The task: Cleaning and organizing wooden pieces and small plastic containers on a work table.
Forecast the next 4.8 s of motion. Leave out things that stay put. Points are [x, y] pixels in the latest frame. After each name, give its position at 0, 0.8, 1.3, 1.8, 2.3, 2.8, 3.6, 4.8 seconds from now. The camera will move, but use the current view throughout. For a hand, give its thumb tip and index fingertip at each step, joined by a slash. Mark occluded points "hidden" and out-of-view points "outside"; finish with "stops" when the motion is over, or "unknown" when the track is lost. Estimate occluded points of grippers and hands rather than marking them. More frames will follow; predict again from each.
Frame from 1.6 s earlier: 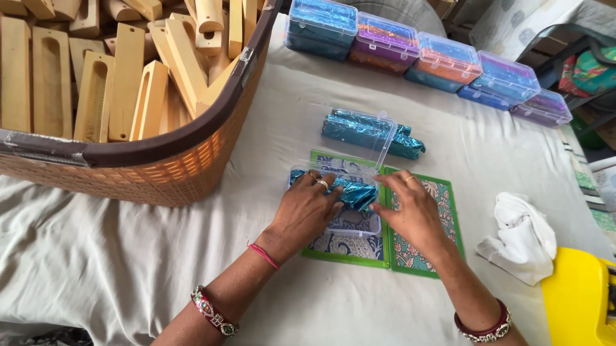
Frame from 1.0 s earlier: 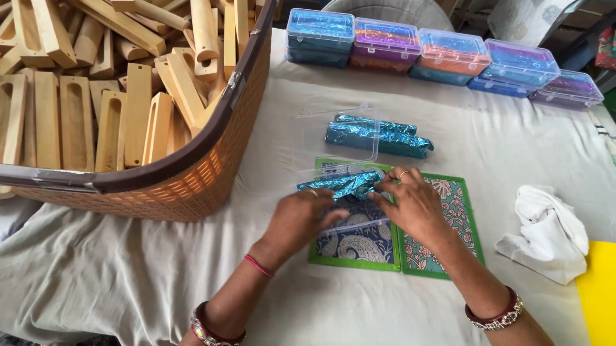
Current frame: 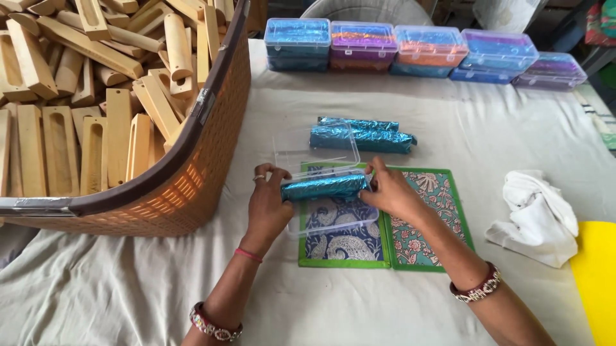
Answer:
clear plastic hinged box: [332, 202] [308, 205] [309, 206] [359, 191] [353, 195] [359, 195] [350, 194] [356, 192]
blue foil-wrapped packet: [325, 186] [306, 193] [307, 193] [342, 176] [350, 179] [350, 174] [343, 176] [349, 173]
blue foil-wrapped packet: [362, 140] [356, 136] [369, 143] [425, 196] [385, 195] [359, 185] stops
left hand: [282, 205]/[288, 178] [267, 201]/[270, 176] [267, 201]/[271, 175] [321, 188]/[311, 166] [323, 196]/[327, 176] [330, 208]/[326, 206] [323, 201]/[321, 190] [328, 204]/[317, 193]
right hand: [361, 196]/[369, 173] [370, 153]/[368, 130] [379, 158]/[382, 139] [439, 218]/[432, 193] [401, 206]/[392, 180] [386, 198]/[384, 175] [374, 205]/[363, 173] [401, 178]/[398, 176]

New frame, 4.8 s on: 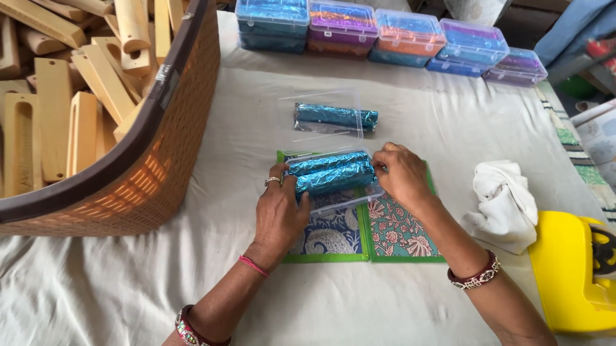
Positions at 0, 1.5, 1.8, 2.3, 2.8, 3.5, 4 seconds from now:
clear plastic hinged box: [333, 183] [336, 178] [336, 178] [331, 177] [334, 174] [322, 178] [304, 181]
blue foil-wrapped packet: [327, 162] [334, 158] [333, 158] [326, 158] [329, 155] [321, 162] [307, 164]
blue foil-wrapped packet: [334, 178] [339, 174] [335, 174] [330, 175] [336, 171] [319, 179] [303, 181]
left hand: [305, 195]/[294, 182] [309, 192]/[308, 150] [307, 192]/[309, 152] [285, 176]/[284, 167] [296, 188]/[291, 195] [271, 183]/[278, 148] [255, 181]/[263, 148]
right hand: [378, 169]/[375, 167] [372, 179]/[373, 156] [366, 181]/[367, 164] [370, 174]/[369, 157] [375, 167]/[375, 165] [373, 174]/[371, 169] [347, 136]/[345, 107]

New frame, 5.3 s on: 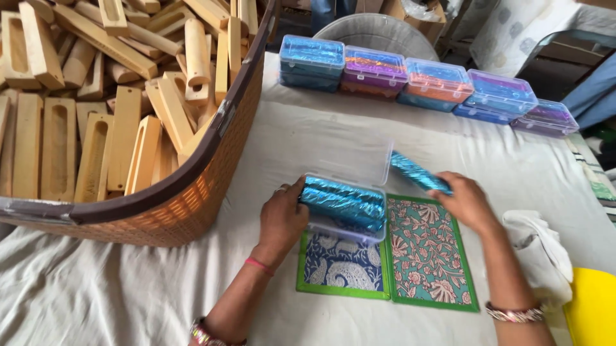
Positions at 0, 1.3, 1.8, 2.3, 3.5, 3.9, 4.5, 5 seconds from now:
blue foil-wrapped packet: [342, 208] [349, 198] [349, 198] [351, 196] [350, 195] [350, 198] stops
blue foil-wrapped packet: [421, 174] [355, 216] [352, 214] [351, 211] [355, 215] [345, 214] stops
left hand: [296, 206]/[302, 175] [321, 213]/[324, 201] [321, 213]/[323, 201] [331, 213]/[335, 200] [353, 239]/[348, 207] [315, 197]/[317, 184] [298, 202]/[306, 186] [301, 209]/[310, 189]
right hand: [429, 193]/[435, 180] [388, 230]/[388, 198] [391, 228]/[391, 221] [386, 231]/[386, 219] [385, 226]/[388, 218] [378, 228]/[383, 222] [389, 221]/[387, 210] [383, 212]/[387, 196]

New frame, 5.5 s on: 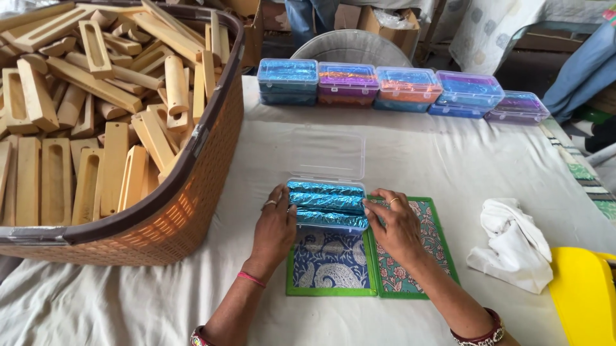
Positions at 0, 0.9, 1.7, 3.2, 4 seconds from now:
clear plastic hinged box: [326, 204] [348, 209] [349, 208] [354, 197] [345, 199]
blue foil-wrapped packet: [326, 188] [347, 195] [349, 195] [351, 183] [338, 189]
blue foil-wrapped packet: [326, 202] [349, 207] [349, 208] [352, 196] [340, 203]
blue foil-wrapped packet: [329, 219] [351, 223] [351, 224] [353, 211] [341, 218]
left hand: [290, 204]/[283, 186] [300, 202]/[308, 197] [311, 213]/[308, 203] [337, 237]/[320, 185] [323, 231]/[305, 202]
right hand: [365, 213]/[365, 203] [418, 166]/[391, 170] [374, 210]/[381, 185] [387, 198]/[381, 186] [376, 202]/[374, 187]

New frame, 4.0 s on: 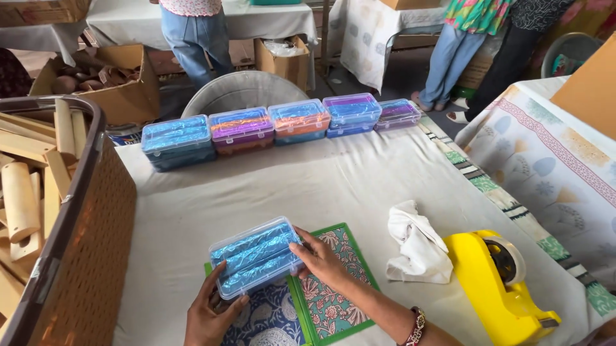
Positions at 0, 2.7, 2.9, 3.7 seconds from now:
clear plastic hinged box: [257, 257] [395, 103] stops
white cloth: [418, 244] [418, 244] [418, 244] [406, 283]
right hand: [292, 247]/[290, 227] [405, 122]/[424, 120] [380, 153]/[391, 145] [401, 289]/[402, 272]

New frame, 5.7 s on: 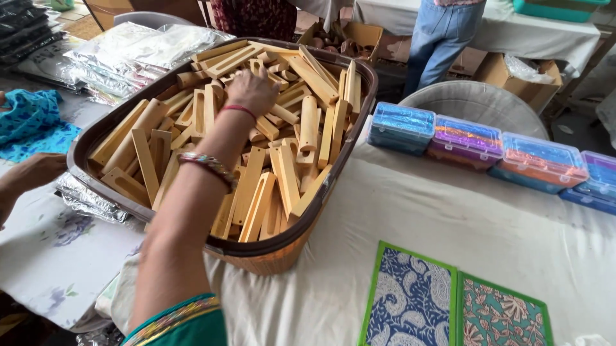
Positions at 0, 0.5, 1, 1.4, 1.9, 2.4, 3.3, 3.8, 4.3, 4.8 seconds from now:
white cloth: hidden hidden outside outside outside [396, 298] [420, 261] [395, 273] [448, 266] [411, 268]
slotted wooden piece: hidden [267, 89] [274, 110] [479, 269] [427, 274] [410, 279] [433, 256] [412, 253] [426, 279] [415, 272]
slotted wooden piece: hidden hidden [279, 149] [454, 305] [512, 316] stops
left hand: [279, 84]/[264, 68] [264, 120]/[259, 120] [279, 132]/[272, 129] [478, 294]/[468, 278] [440, 262]/[441, 270] [401, 268]/[421, 276] [406, 256]/[420, 282] [382, 248]/[412, 243] [419, 266]/[430, 284] [406, 261]/[422, 277]

